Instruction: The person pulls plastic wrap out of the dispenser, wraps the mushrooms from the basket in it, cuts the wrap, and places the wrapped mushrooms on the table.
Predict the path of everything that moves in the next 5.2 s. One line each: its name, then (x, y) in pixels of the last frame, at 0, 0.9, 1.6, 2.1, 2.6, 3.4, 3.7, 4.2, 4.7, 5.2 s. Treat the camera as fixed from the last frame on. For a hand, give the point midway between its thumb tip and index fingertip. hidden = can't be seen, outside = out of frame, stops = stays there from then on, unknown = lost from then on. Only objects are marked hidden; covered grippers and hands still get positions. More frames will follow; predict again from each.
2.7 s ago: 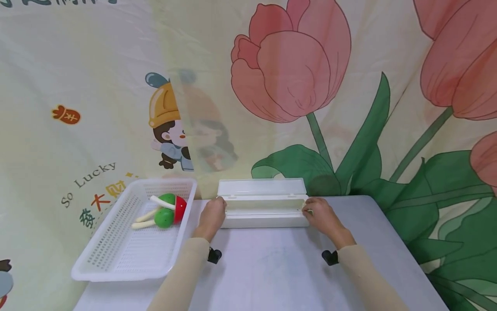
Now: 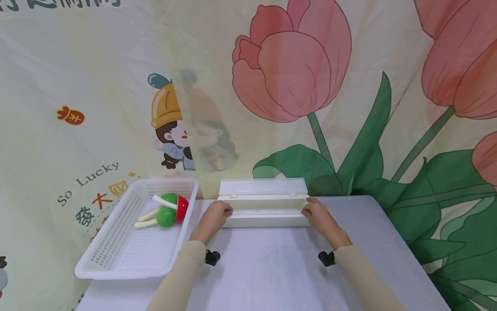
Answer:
clear plastic wrap sheet: (266, 210) (264, 210) (265, 209) (263, 210) (256, 208) stops
left hand: (230, 214) (231, 205) (235, 195) (237, 196) (237, 196) (232, 200) stops
right hand: (301, 213) (297, 214) (296, 214) (289, 215) (266, 215) (266, 207) (267, 202) (267, 208) stops

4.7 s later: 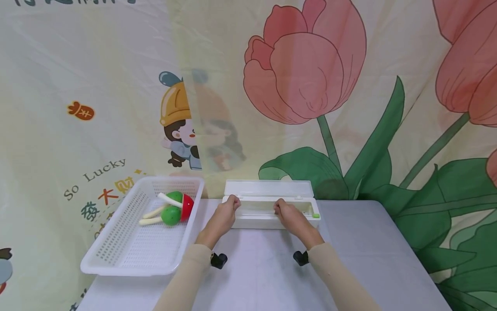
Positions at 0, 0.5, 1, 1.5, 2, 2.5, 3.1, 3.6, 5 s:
right hand: (274, 210) (274, 209) (275, 206) (276, 206) (276, 216) (284, 210) (284, 207) (283, 214) (277, 211)

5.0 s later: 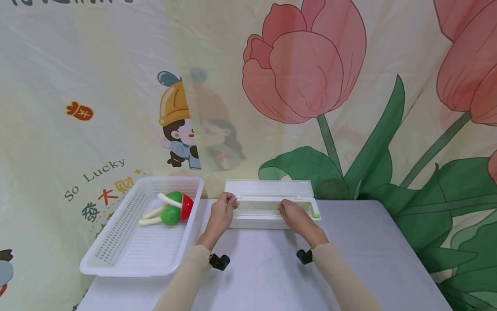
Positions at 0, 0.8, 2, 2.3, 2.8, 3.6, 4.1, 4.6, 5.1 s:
clear plastic wrap sheet: (260, 207) (262, 206) (262, 207) (265, 207) (268, 207) (268, 210) (269, 217) (270, 229) (270, 222)
left hand: (233, 199) (231, 201) (226, 200) (226, 201) (223, 205) (220, 204) (219, 216) (217, 238) (215, 228)
right hand: (277, 211) (285, 212) (288, 208) (300, 215) (312, 208) (316, 212) (320, 226) (321, 240) (325, 227)

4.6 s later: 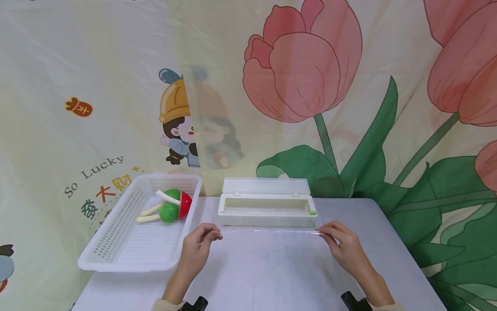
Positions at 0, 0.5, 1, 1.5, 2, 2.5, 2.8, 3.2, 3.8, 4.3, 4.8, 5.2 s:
clear plastic wrap sheet: (269, 225) (269, 218) (269, 215) (270, 217) (269, 231) (269, 252) (269, 260) stops
left hand: (217, 233) (215, 223) (212, 217) (210, 222) (212, 245) (213, 278) (215, 290) (219, 308) outside (214, 308) (193, 233) (175, 197)
right hand: (318, 235) (322, 222) (327, 218) (330, 220) (329, 241) (324, 275) (321, 282) (317, 297) (306, 288) stops

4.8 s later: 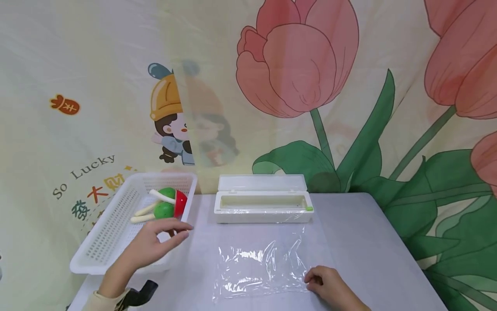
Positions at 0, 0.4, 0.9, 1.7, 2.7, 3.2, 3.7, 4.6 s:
red-capped toy mushroom: (175, 202) (175, 202) (175, 202) (176, 202) (176, 200) (168, 197) (185, 192) (268, 241)
left hand: (188, 234) (169, 197) (165, 183) (164, 193) (158, 204) (147, 204) (161, 203) (248, 246)

